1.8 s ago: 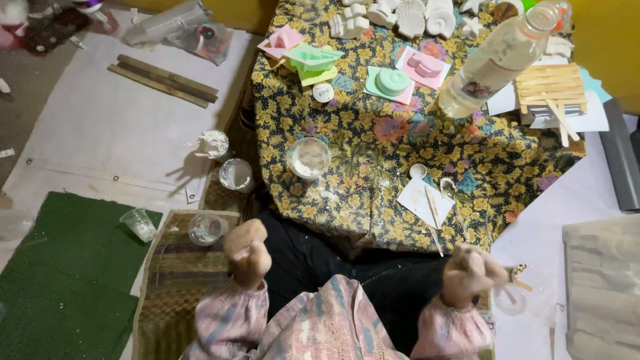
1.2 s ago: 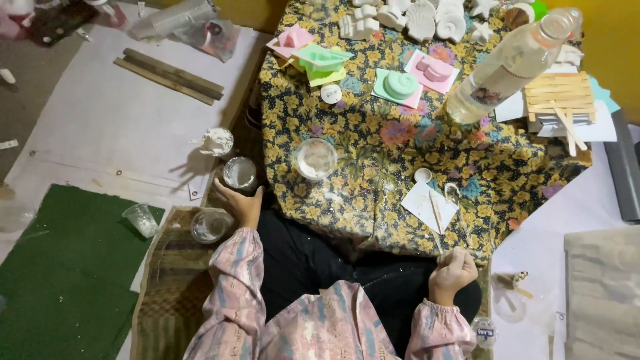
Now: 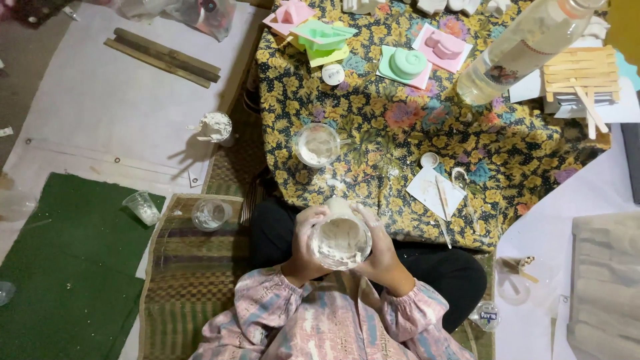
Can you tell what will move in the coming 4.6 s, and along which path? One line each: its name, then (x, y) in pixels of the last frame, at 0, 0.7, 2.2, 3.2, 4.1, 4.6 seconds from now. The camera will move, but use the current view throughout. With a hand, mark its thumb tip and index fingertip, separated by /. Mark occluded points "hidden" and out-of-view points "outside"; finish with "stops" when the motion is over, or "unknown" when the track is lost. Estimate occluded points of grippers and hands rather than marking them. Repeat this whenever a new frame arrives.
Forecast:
plastic cup coated with plaster residue: (340, 240) (389, 177) (355, 137) stops
clear cup of white powder: (318, 145) (318, 145) (348, 199) (303, 133) stops
green spiral mold with paper backing: (405, 65) (405, 65) (405, 65) (405, 65) (405, 65) (399, 52)
left hand: (357, 256)/(323, 218) (356, 212)/(328, 185) (358, 200)/(346, 174) (328, 139)/(294, 121) (296, 170)/(259, 144) (297, 178)/(275, 154)
right hand: (333, 260)/(359, 203) (368, 194)/(393, 178) (383, 221)/(386, 201) (432, 166)/(458, 124) (381, 152)/(392, 123) (395, 53)/(421, 26)

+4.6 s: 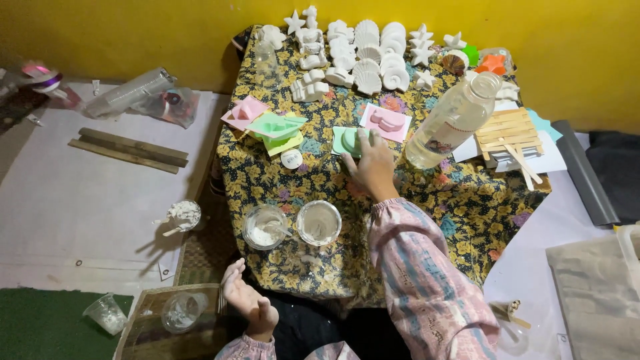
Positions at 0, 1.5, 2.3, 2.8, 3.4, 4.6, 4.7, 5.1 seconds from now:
green spiral mold with paper backing: (350, 141) (367, 214) (402, 251) (399, 268) (403, 279) (378, 146) (358, 131) (352, 146)
pink rectangular silicone mold: (386, 121) (386, 121) (386, 121) (386, 121) (386, 121) (386, 121) (386, 121) (402, 121)
left hand: (261, 295)/(237, 269) (388, 245)/(364, 230) (408, 315)/(414, 304) (396, 303)/(394, 299) (380, 299)/(382, 300) (387, 304)/(376, 258) (373, 277)/(362, 243) (358, 148)/(351, 138)
right hand: (343, 151)/(361, 127) (389, 190)/(365, 190) (434, 248)/(400, 241) (431, 269)/(399, 252) (435, 272)/(398, 269) (383, 149)/(378, 155) (360, 136)/(370, 134) (352, 123)/(369, 108)

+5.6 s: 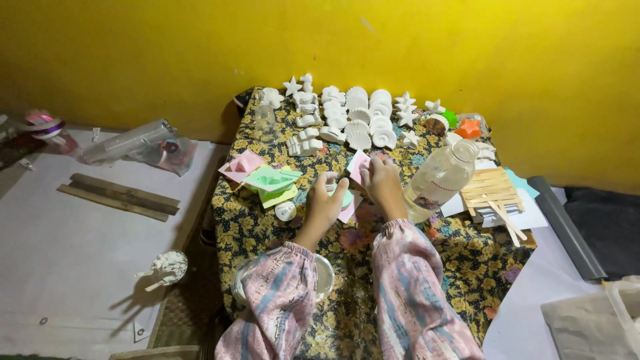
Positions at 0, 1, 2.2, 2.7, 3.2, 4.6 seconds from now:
pink rectangular silicone mold: (360, 167) outside outside outside outside (345, 353)
small white paper card: (353, 165) outside outside (349, 349) stops
left hand: (345, 180)/(336, 177) outside outside outside/(333, 333) outside outside/(348, 355)
right hand: (360, 170)/(369, 166) outside outside/(437, 347) (440, 350)/(423, 326) outside/(405, 348) (361, 335)/(361, 335)

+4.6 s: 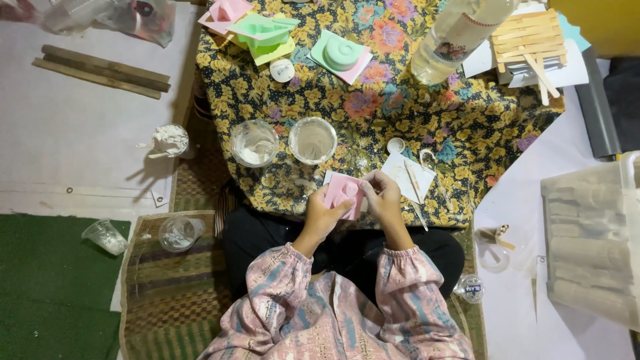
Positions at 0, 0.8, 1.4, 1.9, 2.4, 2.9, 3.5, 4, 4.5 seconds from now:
pink rectangular silicone mold: (344, 195) (348, 204) (350, 213) (360, 211) (358, 205) (360, 207) (358, 203) (355, 208) (354, 210)
small white plaster cast: hidden hidden (349, 213) (359, 210) (355, 203) (354, 205) (352, 198) (348, 207) (347, 206)
left hand: (358, 200)/(346, 195) (356, 211)/(353, 203) (357, 221)/(360, 223) (323, 203)/(332, 204) (345, 200)/(336, 211) (341, 204)/(336, 212) (337, 195)/(332, 204) (341, 190)/(339, 195) (335, 185)/(335, 194)
right hand: (360, 182)/(360, 182) (369, 204)/(362, 205) (374, 219)/(374, 222) (383, 216)/(383, 218) (362, 207)/(364, 202) (368, 202)/(363, 201) (362, 199)/(359, 200) (359, 202)/(363, 205) (358, 204)/(356, 204)

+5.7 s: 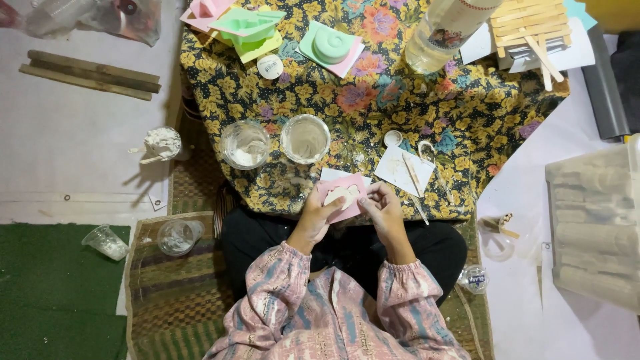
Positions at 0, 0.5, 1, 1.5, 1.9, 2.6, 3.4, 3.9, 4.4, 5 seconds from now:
pink rectangular silicone mold: (342, 198) (341, 198) (342, 200) (339, 200) (331, 206) (308, 204) (357, 153) outside (311, 2) (311, 2)
small white plaster cast: (341, 197) (340, 198) (341, 198) (339, 198) (333, 201) (346, 180) (349, 174) (351, 170) (351, 170) (356, 178)
left hand: (346, 196)/(333, 189) (338, 191)/(332, 188) (338, 195)/(335, 189) (337, 195)/(334, 184) (324, 184)/(333, 183) (286, 197)/(295, 191) (324, 175)/(334, 169) (313, 178)/(311, 195) (335, 187)/(331, 173) (350, 195)/(349, 164)
right hand: (361, 198)/(364, 193) (359, 197)/(364, 200) (360, 194)/(365, 198) (358, 196)/(360, 179) (339, 214)/(338, 186) (344, 194)/(352, 170) (379, 134)/(378, 140) outside (451, 144)/(456, 134) (420, 185)/(426, 182)

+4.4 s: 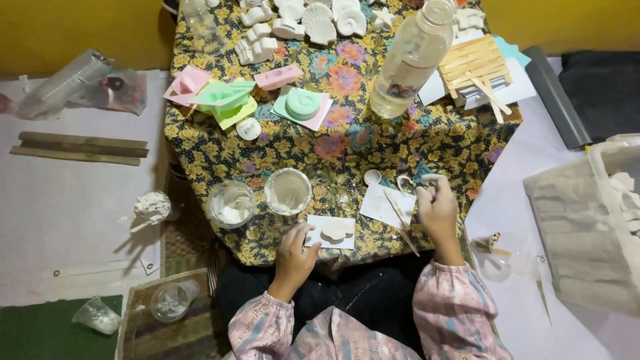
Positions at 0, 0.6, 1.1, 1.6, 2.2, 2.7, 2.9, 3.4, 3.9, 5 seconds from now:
small white plaster cast: (335, 231) (338, 231) (334, 239) (331, 246) (327, 252) (326, 249) (328, 253) (330, 261) (329, 262) (330, 269)
thin wooden scraping stick: (395, 208) (392, 205) (395, 207) (357, 230) (344, 236) (338, 252) (348, 246) (356, 239) (359, 237) (350, 255)
left hand: (320, 242)/(314, 229) (336, 245)/(331, 216) (339, 247)/(327, 227) (323, 238)/(324, 239) (315, 239)/(328, 247) (318, 246)/(324, 247) (319, 251)/(326, 242) (342, 260)/(327, 251) (330, 254)/(326, 253) (330, 266)/(340, 268)
right hand: (420, 189)/(422, 178) (401, 226)/(406, 222) (407, 228)/(408, 228) (370, 254)/(369, 254) (362, 257)/(358, 256) (352, 273)/(348, 272) (361, 268)/(357, 268) (372, 263)/(365, 262) (378, 260)/(372, 259) (373, 273)/(369, 275)

